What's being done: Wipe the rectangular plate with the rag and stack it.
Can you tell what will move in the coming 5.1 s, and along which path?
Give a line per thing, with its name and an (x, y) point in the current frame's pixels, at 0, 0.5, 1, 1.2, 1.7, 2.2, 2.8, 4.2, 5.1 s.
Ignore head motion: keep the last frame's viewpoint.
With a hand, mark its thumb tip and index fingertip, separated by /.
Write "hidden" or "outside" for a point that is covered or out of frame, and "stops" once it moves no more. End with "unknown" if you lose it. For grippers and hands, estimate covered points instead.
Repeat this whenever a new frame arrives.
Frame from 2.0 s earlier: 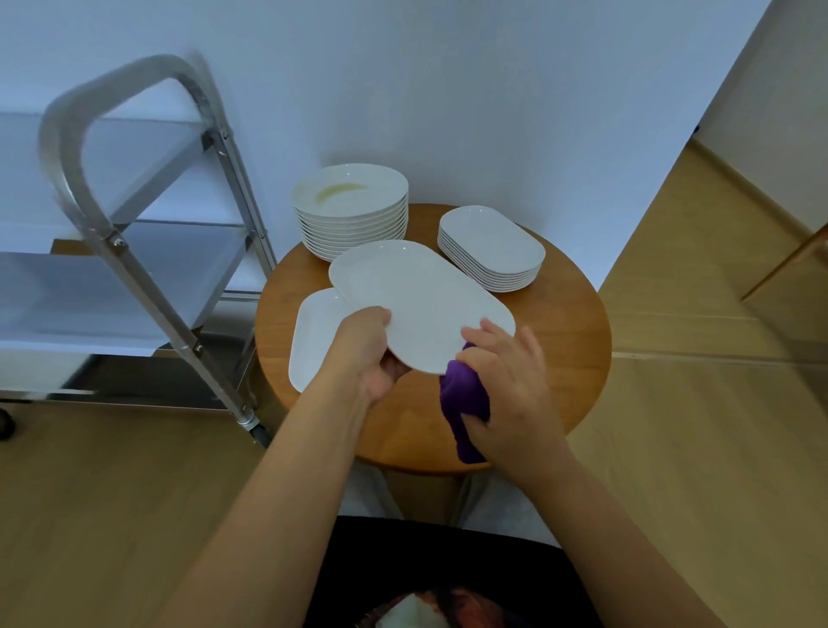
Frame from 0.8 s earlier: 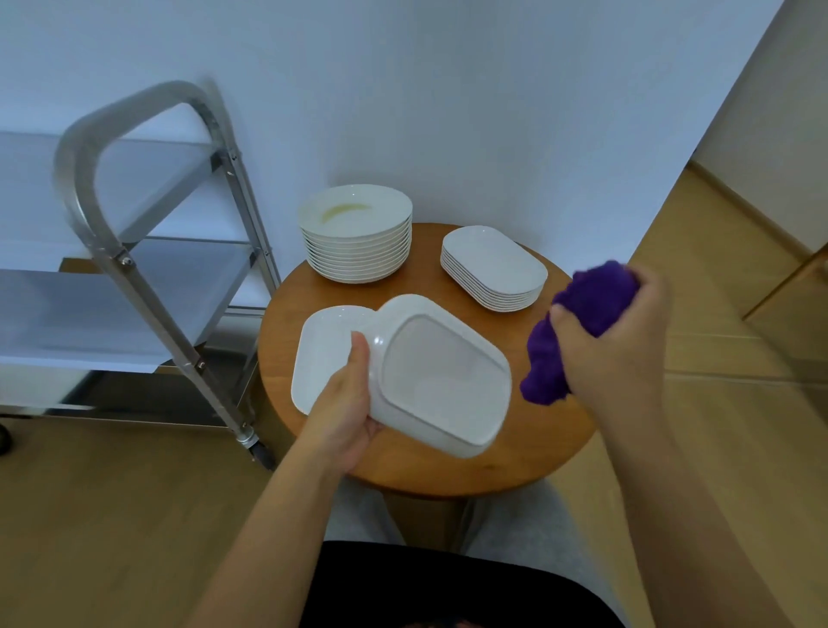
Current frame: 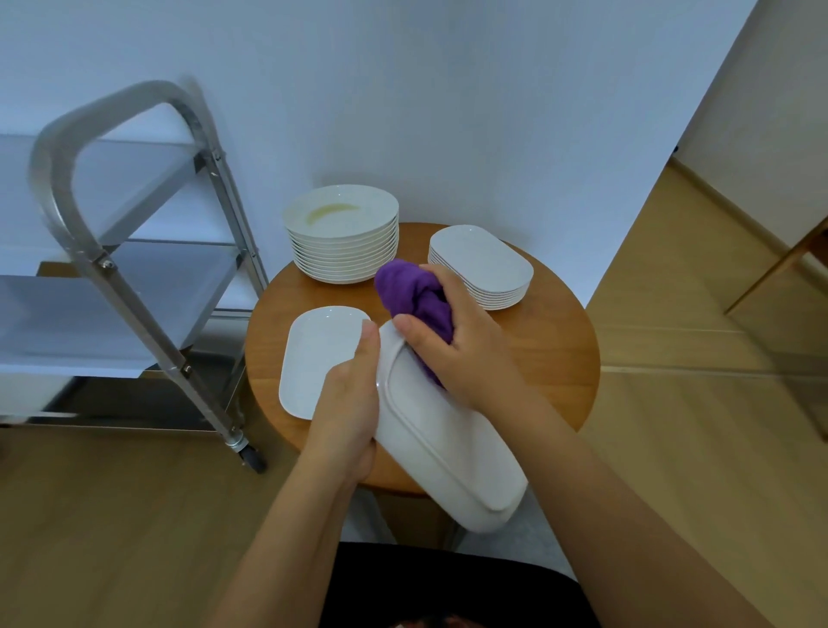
purple rag: (415, 300) (490, 324) (549, 338) (547, 307) (511, 307) (530, 328) (388, 365) (440, 384) (429, 389)
white rectangular plate: (446, 427) (422, 372) (443, 338) (450, 366) (448, 357) (450, 374) (415, 332) (407, 346) (333, 365)
left hand: (370, 314)/(406, 343) (338, 293)/(362, 300) (362, 318)/(378, 308) (326, 311)/(396, 318) (398, 332)/(411, 328) (394, 346)/(413, 341) (357, 339)/(379, 340) (394, 376)/(417, 369) (285, 378)/(293, 405)
right hand: (392, 315)/(408, 270) (465, 329)/(494, 287) (520, 323)/(567, 309) (510, 308)/(545, 273) (485, 319)/(524, 285) (511, 327)/(545, 303) (360, 392)/(395, 339) (399, 372)/(421, 362) (419, 362)/(434, 358)

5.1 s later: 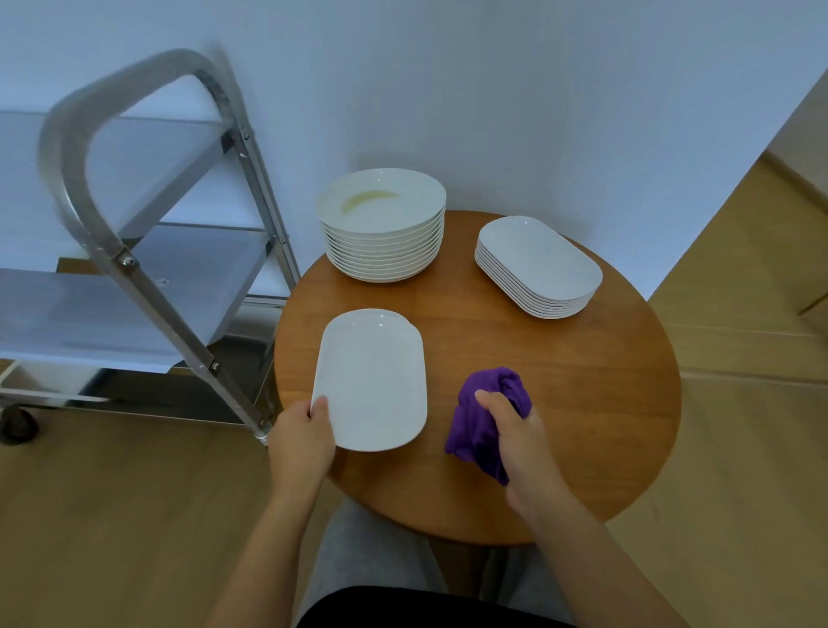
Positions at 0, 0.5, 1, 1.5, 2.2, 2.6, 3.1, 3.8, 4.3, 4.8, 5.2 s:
purple rag: (481, 420) (473, 417) (498, 405) (586, 367) (592, 367) (626, 379) (624, 413) (502, 380) (408, 409) (520, 404) (454, 373)
white rectangular plate: (370, 379) (364, 373) (356, 368) stops
white rectangular plate: (540, 258) (540, 258) (540, 258) (540, 258) (542, 253) (556, 331) (505, 419) (494, 420) (465, 399) (465, 398) (512, 472)
left hand: (317, 395)/(326, 428) (317, 389)/(305, 386) (412, 363)/(399, 354) (533, 293)/(531, 326) (516, 279)/(523, 287) (520, 362)/(534, 382) (421, 353)/(428, 355) (394, 377)/(411, 382) (360, 377)/(389, 384) (355, 351)/(377, 365) (393, 344)/(424, 352)
right hand: (472, 388)/(486, 380) (461, 388)/(481, 381) (485, 377)/(507, 369) (566, 352)/(593, 344) (573, 349)/(599, 342) (581, 365)/(602, 357) (581, 430)/(577, 406) (466, 388)/(506, 350) (411, 441)/(398, 396) (502, 454)/(508, 402) (445, 410)/(439, 345)

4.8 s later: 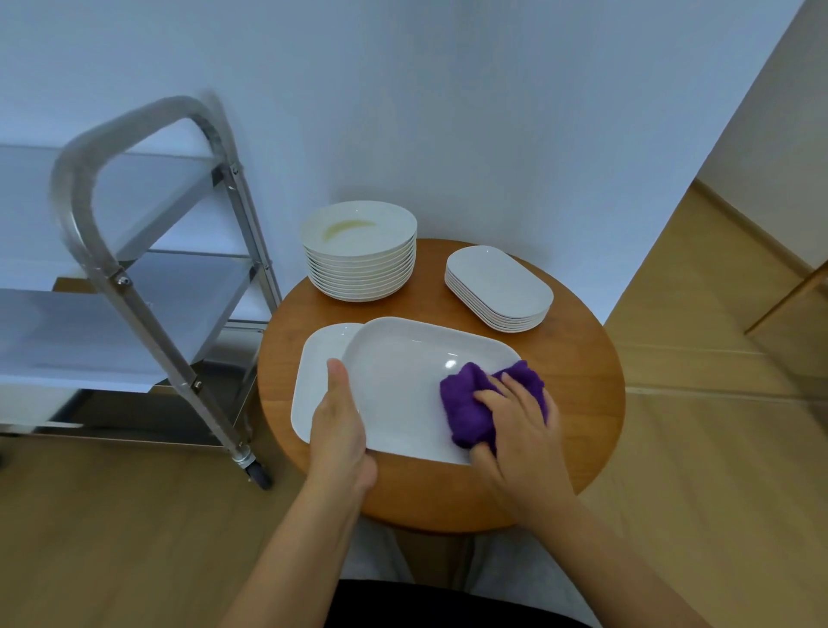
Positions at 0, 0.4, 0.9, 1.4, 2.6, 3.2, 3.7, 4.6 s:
purple rag: (479, 399) (421, 371) (464, 367) (514, 371) (522, 386) (500, 337) (422, 437) (493, 422)
white rectangular plate: (430, 391) (468, 450) (462, 440) (427, 405) (458, 395) (473, 406) (439, 379) (385, 365)
left hand: (334, 354)/(354, 366) (367, 344)/(395, 355) (361, 357)/(386, 386) (322, 334)/(344, 356) (410, 354)/(421, 367) (416, 359)/(440, 376) (374, 354)/(390, 369) (349, 350)/(363, 338)
right hand: (464, 444)/(469, 398) (413, 403)/(407, 348) (442, 385)/(447, 358) (486, 379)/(504, 366) (486, 381)/(511, 367) (487, 348)/(513, 318) (394, 465)/(405, 403) (468, 395)/(473, 393)

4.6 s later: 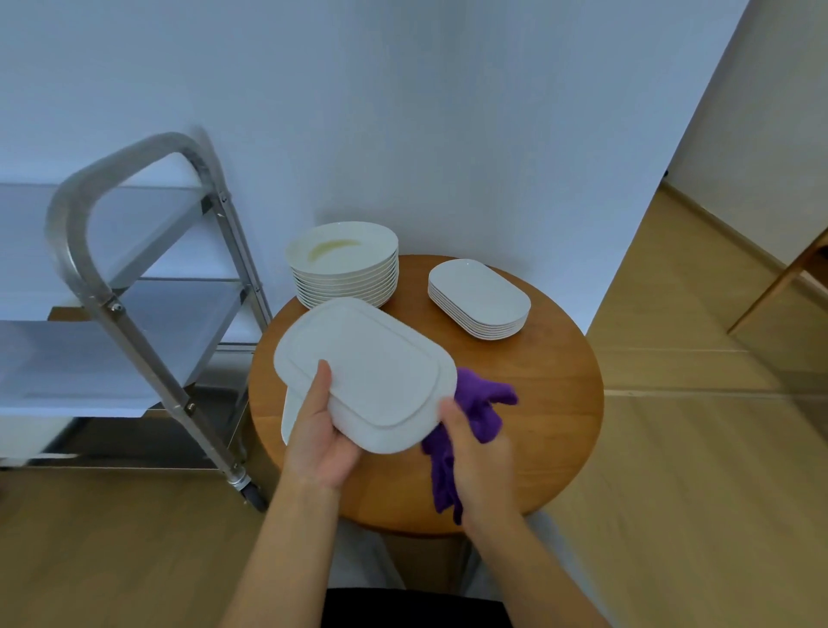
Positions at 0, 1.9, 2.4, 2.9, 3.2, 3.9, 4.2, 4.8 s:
purple rag: (468, 421) (474, 383) (505, 378) (391, 430) (416, 381) (419, 394) (446, 376) (513, 360)
white rectangular plate: (366, 373) (426, 370) (417, 399) (388, 393) (340, 390) (335, 400) (321, 393) (321, 393)
right hand: (443, 396)/(450, 395) (422, 382)/(428, 371) (479, 356)/(485, 362) (397, 441)/(381, 415) (400, 383)/(403, 374) (405, 391)/(407, 390) (434, 372)/(434, 367) (500, 354)/(501, 352)

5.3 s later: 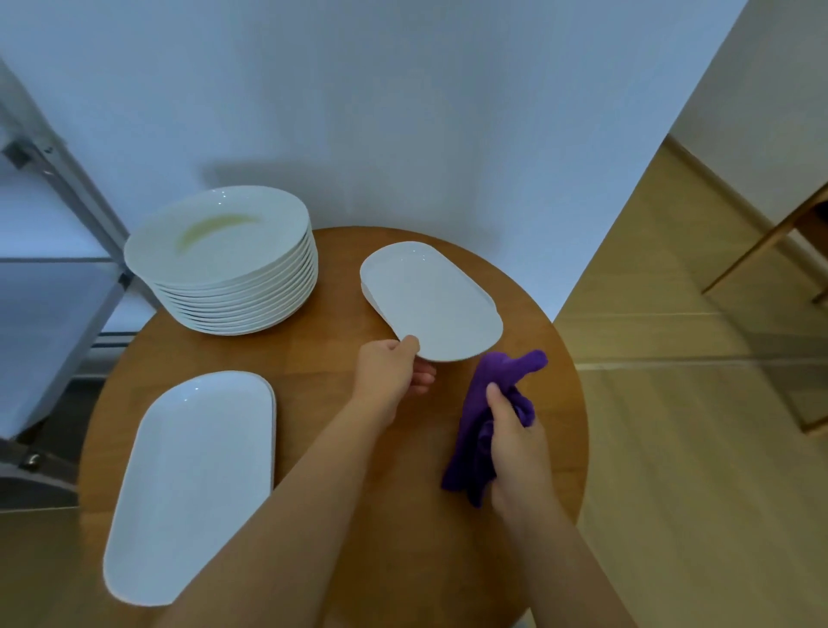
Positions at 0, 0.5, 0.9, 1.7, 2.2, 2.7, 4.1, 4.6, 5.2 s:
purple rag: (484, 417) (482, 498) (458, 560) (307, 458) outside (399, 527) (398, 561) (462, 521) (509, 513)
white rectangular plate: (431, 300) (389, 426) (287, 538) (283, 594) (233, 508) (289, 626) (266, 542) (299, 599) (308, 577)
left hand: (410, 340)/(422, 350) (340, 455)/(357, 470) (194, 492)/(234, 490) (118, 495)/(230, 456) (93, 487)/(201, 483) (173, 553)/(264, 516) (187, 517)/(165, 488) (136, 498)/(192, 486) (133, 523)/(132, 523)
right hand: (488, 380)/(481, 392) (449, 462)/(452, 443) (449, 496)/(452, 499) (204, 482)/(224, 385) outside (358, 549)/(362, 501) (363, 562)/(436, 499) (417, 531)/(442, 454) (462, 530)/(508, 465)

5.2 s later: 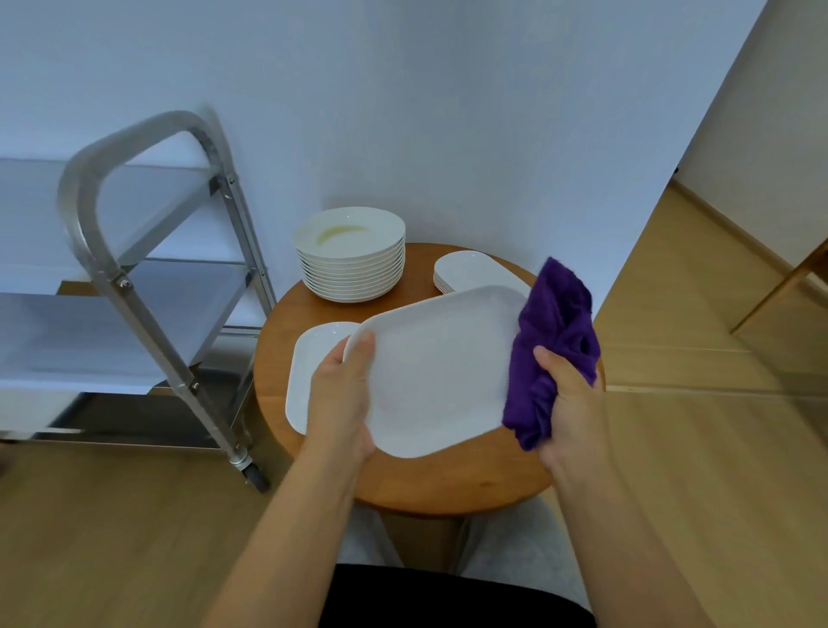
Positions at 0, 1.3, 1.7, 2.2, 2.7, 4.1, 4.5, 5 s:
purple rag: (550, 347) (546, 369) (495, 302) (406, 382) (486, 307) (432, 402) (426, 402) (480, 384)
white rectangular plate: (442, 370) (439, 340) (446, 370) (403, 320) (424, 355) (336, 378) (335, 376) (334, 370)
left hand: (364, 329)/(368, 324) (413, 381)/(407, 355) (413, 342)/(434, 362) (340, 317)/(378, 329) (404, 355)/(410, 353) (290, 389)/(297, 403) (289, 386)/(293, 402) (438, 323)/(439, 340)
right hand: (525, 347)/(549, 330) (551, 340)/(532, 335) (471, 294)/(486, 276) (385, 404)/(401, 364) (467, 304)/(471, 296) (412, 371)/(423, 368) (405, 374)/(414, 373) (469, 350)/(471, 353)

